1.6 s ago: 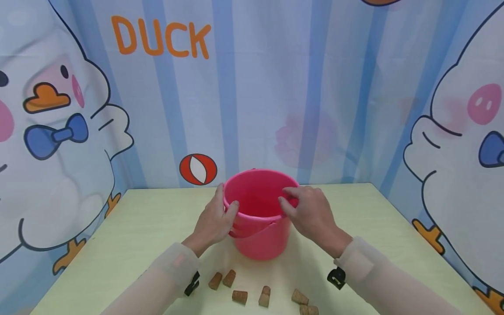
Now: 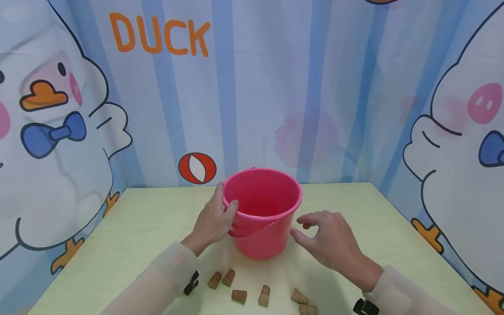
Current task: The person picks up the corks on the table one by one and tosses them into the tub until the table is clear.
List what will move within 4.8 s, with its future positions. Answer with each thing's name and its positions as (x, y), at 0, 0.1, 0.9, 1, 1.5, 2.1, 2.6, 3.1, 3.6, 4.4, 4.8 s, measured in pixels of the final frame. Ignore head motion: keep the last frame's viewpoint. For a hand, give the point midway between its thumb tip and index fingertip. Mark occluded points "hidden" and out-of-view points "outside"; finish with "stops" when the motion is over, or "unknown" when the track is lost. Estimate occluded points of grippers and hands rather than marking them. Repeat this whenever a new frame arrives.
brown cork: (299, 297) (299, 297) (299, 297) (299, 297) (299, 297) (299, 297) (299, 297) (298, 293) (298, 284) (299, 256) (300, 244)
right hand: (290, 222) (289, 224) (290, 246) (291, 250) (291, 261) (291, 273) (291, 280) (294, 285) (291, 276) (287, 249) (287, 238)

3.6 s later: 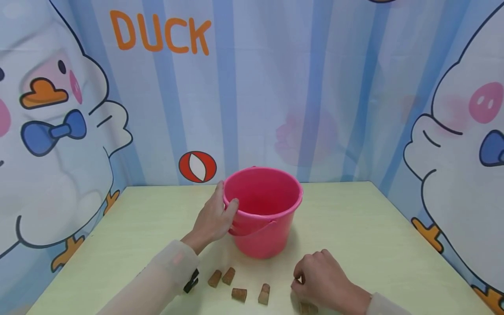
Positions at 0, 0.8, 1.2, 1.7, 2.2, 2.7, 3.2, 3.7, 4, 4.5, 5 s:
brown cork: (298, 283) (300, 254) (300, 243) (298, 228) (293, 212) (288, 197) (282, 193) (277, 195) hidden hidden hidden
right hand: (291, 275) (287, 248) (287, 237) (287, 222) (285, 209) (282, 198) (276, 194) (271, 196) (273, 192) (277, 192) (281, 195)

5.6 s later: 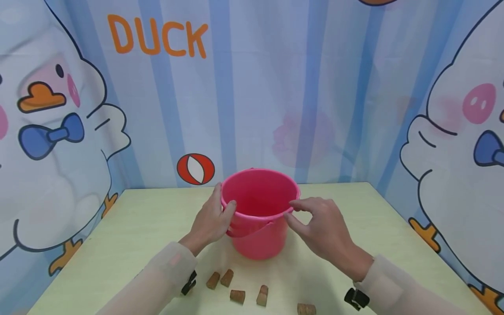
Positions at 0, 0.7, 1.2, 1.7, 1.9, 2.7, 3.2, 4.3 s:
brown cork: (306, 309) (306, 309) (306, 309) (306, 309) (306, 309) (306, 309) (306, 309) (304, 297)
right hand: (282, 206) (286, 224) (289, 239) (291, 257) (293, 265) (294, 289) (295, 299) (294, 290)

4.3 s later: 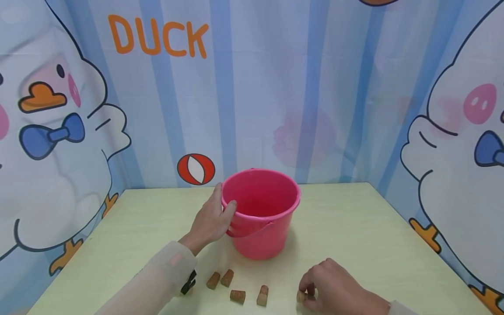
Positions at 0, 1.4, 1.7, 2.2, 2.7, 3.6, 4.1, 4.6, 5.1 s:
brown cork: (304, 297) (299, 261) (298, 254) (298, 240) (293, 222) (281, 195) (276, 194) (273, 202) hidden
right hand: (294, 290) (292, 256) (290, 250) (288, 236) (285, 219) (274, 198) (271, 195) (270, 200) (272, 194)

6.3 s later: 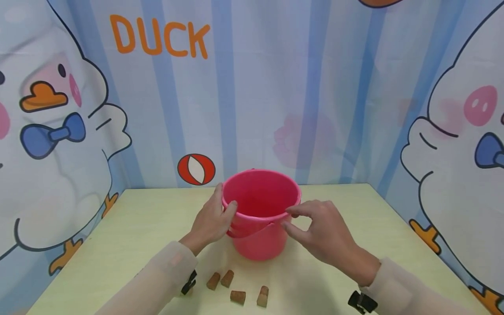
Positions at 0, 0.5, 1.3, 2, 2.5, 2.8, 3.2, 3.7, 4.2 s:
right hand: (280, 214) (280, 223) (278, 237) (273, 250) (269, 256) (266, 263) (262, 271) (263, 281) (264, 287)

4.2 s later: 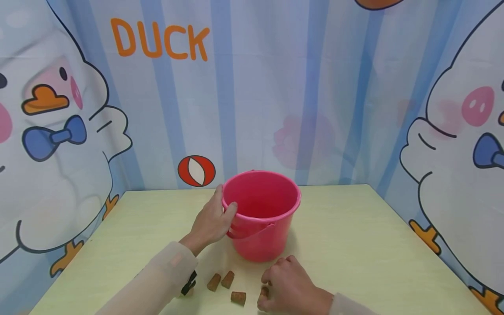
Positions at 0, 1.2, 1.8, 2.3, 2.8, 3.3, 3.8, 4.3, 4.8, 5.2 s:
brown cork: (263, 296) (268, 278) (272, 264) (274, 253) (276, 239) (277, 223) (275, 209) (274, 202) hidden hidden
right hand: (264, 288) (264, 273) (267, 260) (267, 245) (271, 235) (273, 221) (270, 209) (270, 203) (271, 198) (278, 191)

